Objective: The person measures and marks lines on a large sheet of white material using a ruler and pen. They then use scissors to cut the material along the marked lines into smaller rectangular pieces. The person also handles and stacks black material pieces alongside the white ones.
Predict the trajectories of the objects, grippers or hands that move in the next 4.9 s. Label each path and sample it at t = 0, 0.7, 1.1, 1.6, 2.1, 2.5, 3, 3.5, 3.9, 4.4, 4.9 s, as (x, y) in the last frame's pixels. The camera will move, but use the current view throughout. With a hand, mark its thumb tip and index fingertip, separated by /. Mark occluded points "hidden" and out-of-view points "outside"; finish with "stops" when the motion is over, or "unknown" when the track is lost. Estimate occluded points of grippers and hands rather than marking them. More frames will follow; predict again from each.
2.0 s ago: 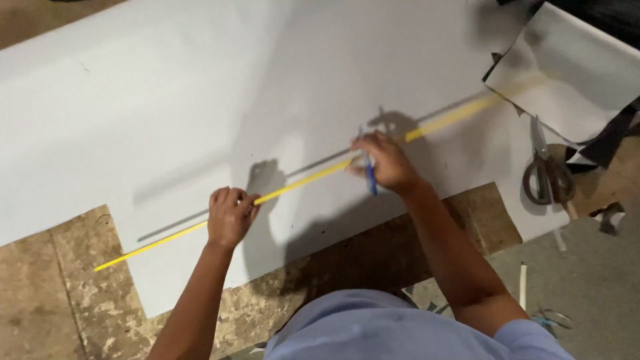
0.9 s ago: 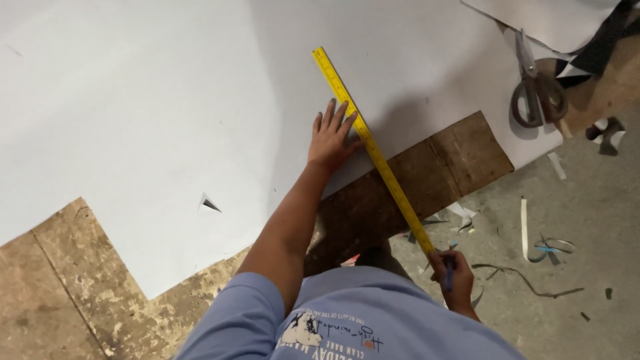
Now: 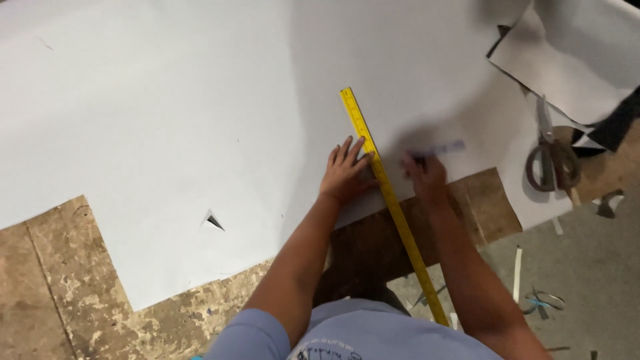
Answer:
long yellow ruler: (398, 215) (395, 204) (390, 195) (394, 187) (389, 175) (210, 229) outside (220, 358) (211, 354) (210, 347) (209, 345)
blue pen: (438, 150) (397, 124) (380, 66) (398, 92) (482, 266) (311, 228) (218, 233) (239, 229) (202, 222) (162, 196) (152, 160)
left hand: (378, 185)/(374, 153) (377, 183)/(374, 154) (380, 180)/(371, 154) (381, 173)/(374, 150) (368, 165)/(343, 149) (174, 224)/(199, 210) outside (210, 344)/(224, 342) (203, 340)/(220, 343) stops
right hand: (406, 156)/(408, 159) (377, 124)/(388, 132) (359, 76)/(363, 77) (401, 86)/(403, 89) (477, 266)/(479, 267) (285, 231)/(280, 215) (212, 239)/(200, 229) (219, 240)/(217, 240) (186, 234)/(183, 231) (161, 212)/(160, 214) (146, 176)/(148, 180)

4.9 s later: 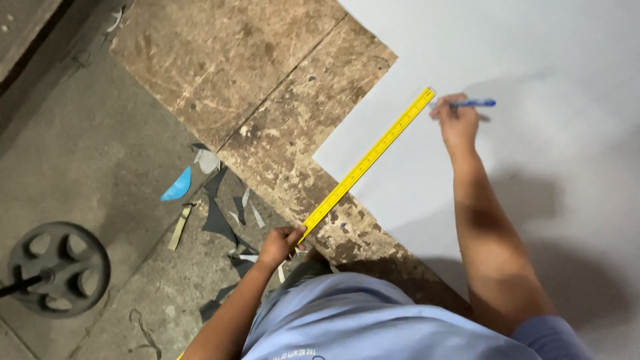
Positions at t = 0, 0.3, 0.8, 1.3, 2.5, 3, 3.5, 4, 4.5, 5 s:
long yellow ruler: (303, 230) (302, 231) (275, 72) (471, 100) (472, 233) (469, 226) (458, 208) (458, 217) (478, 219) (513, 180)
blue pen: (465, 104) (456, 79) (448, 221) (550, 313) (584, 343) (577, 337) (470, 162) (431, 178) outside (602, 300)
left hand: (306, 228)/(304, 241) (304, 228)/(303, 241) (318, 60)/(318, 70) (457, 75)/(483, 64) (402, 166)/(367, 131) (405, 166)/(363, 128) (411, 165)/(376, 125) (404, 168)/(377, 125) (414, 159)/(377, 120) (438, 110)/(400, 72)
right hand: (440, 102)/(437, 105) (443, 86)/(442, 90) (445, 217)/(450, 208) (556, 315)/(615, 321) (584, 339)/(599, 335) (588, 327)/(605, 331) (464, 159)/(472, 154) (438, 176)/(436, 170) (620, 353)/(621, 350) (614, 295)/(630, 290)

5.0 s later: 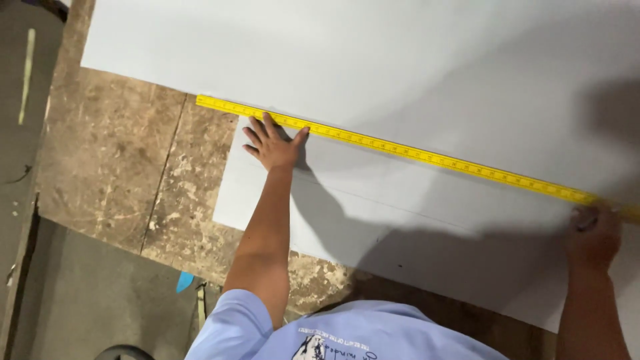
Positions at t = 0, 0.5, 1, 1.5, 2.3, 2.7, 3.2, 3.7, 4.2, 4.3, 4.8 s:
long yellow ruler: (410, 153) (404, 149) (401, 151) (402, 149) (404, 149) (401, 155) (430, 115) (418, 74) stops
blue pen: (584, 219) (598, 211) (595, 218) (613, 192) (316, 102) (621, 199) (503, 131) (530, 131) stops
large brown-handled scissors: outside outside outside outside outside outside outside outside outside outside (443, 321)
left hand: (307, 128)/(262, 115) (309, 124)/(262, 110) (309, 125)/(263, 111) (311, 128)/(266, 114) (319, 130)/(274, 110) (310, 129)/(265, 112) (354, 186)/(334, 158) (367, 270)/(376, 235) (370, 259)/(377, 238) (369, 252)/(377, 237) (368, 260)/(375, 253)
right hand: (580, 213)/(591, 200) (583, 207)/(599, 195) (577, 215)/(597, 204) (602, 172)/(599, 172) (306, 105)/(306, 102) (593, 192)/(588, 190) (490, 133)/(494, 123) (607, 237)/(639, 231) outside outside (441, 330)/(438, 322)

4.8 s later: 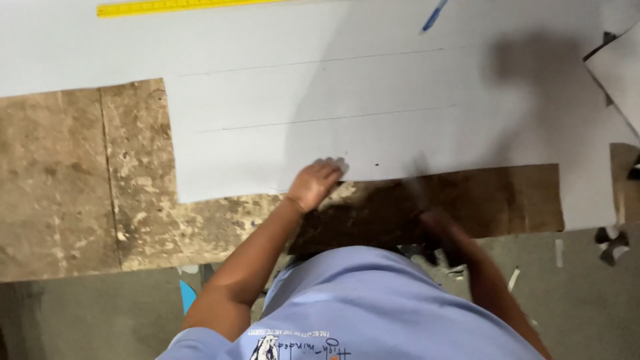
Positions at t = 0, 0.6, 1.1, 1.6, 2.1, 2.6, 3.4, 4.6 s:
large brown-handled scissors: (425, 205) (348, 203) (342, 194) (332, 171) (321, 148) (327, 141) (340, 122) (294, 121)
left hand: (341, 179)/(344, 171) (343, 181)/(343, 179) (341, 180)/(341, 178) (336, 179)/(337, 178) (336, 178)/(335, 179) (337, 154)/(330, 149) (336, 162)/(337, 139) (338, 173)/(337, 152)
right hand: (427, 213)/(423, 211) (347, 203)/(351, 205) (339, 191)/(345, 195) (335, 167)/(344, 178) (325, 140)/(339, 147) (334, 141)/(341, 158) (348, 135)/(357, 150) (328, 131)/(335, 127)

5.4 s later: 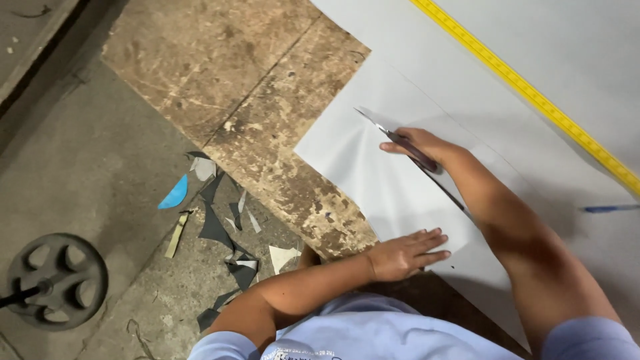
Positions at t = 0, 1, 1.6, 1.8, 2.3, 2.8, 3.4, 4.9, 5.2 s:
large brown-handled scissors: (398, 140) (491, 188) (492, 243) (508, 249) (487, 244) (489, 262) (479, 202) (496, 245) (513, 275)
white piece of material with black reverse side: (380, 190) (291, 161) (454, 187) (400, 157) (363, 163) (365, 174) (391, 178) (415, 226) (444, 242)
left hand: (428, 267)/(448, 253) (252, 145)/(248, 139) (420, 184)/(420, 169) (339, 147)/(326, 134) (351, 178)/(350, 162) (349, 166)/(331, 150) (370, 175)/(365, 148) (429, 203)/(414, 190) (460, 222)/(439, 209)
right hand: (377, 148)/(389, 147) (481, 187)/(478, 187) (477, 241)/(482, 239) (493, 244)/(496, 245) (468, 238)/(480, 236) (468, 258)/(479, 257) (444, 199)/(468, 191) (456, 228)/(490, 228) (491, 252)/(497, 244)

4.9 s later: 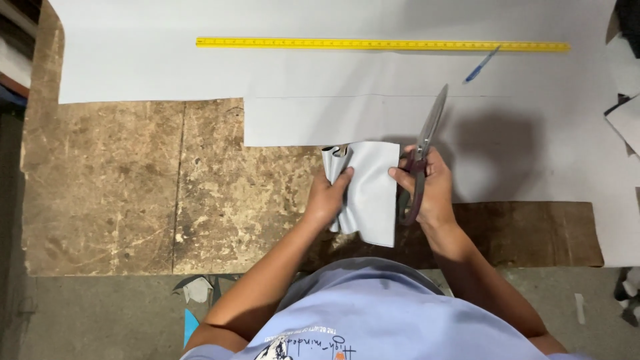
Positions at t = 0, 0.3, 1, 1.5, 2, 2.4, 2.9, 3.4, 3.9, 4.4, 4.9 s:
large brown-handled scissors: (421, 158) (447, 168) (468, 182) (457, 184) (449, 191) (426, 190) (390, 185) (397, 173) (397, 164) (397, 156) (394, 128)
white piece of material with black reverse side: (365, 192) (388, 185) (418, 175) (417, 171) (404, 177) (377, 190) (330, 187) (221, 174) stops
left hand: (358, 169)/(346, 168) (385, 164)/(367, 167) (415, 155)/(396, 160) (412, 153)/(391, 155) (404, 156)/(380, 157) (374, 173)/(354, 166) (334, 168)/(321, 153) (221, 158)/(184, 133) (381, 145)/(383, 137) (383, 141)/(380, 141) (384, 140)/(380, 141)
right hand: (388, 170)/(408, 150) (420, 166)/(422, 156) (454, 185)/(442, 183) (442, 188)/(431, 172) (439, 202)/(432, 201) (413, 205)/(411, 196) (372, 193)/(374, 182) (382, 165)/(381, 186) (389, 158)/(384, 173) (387, 143)/(386, 164) (381, 113)/(382, 134)

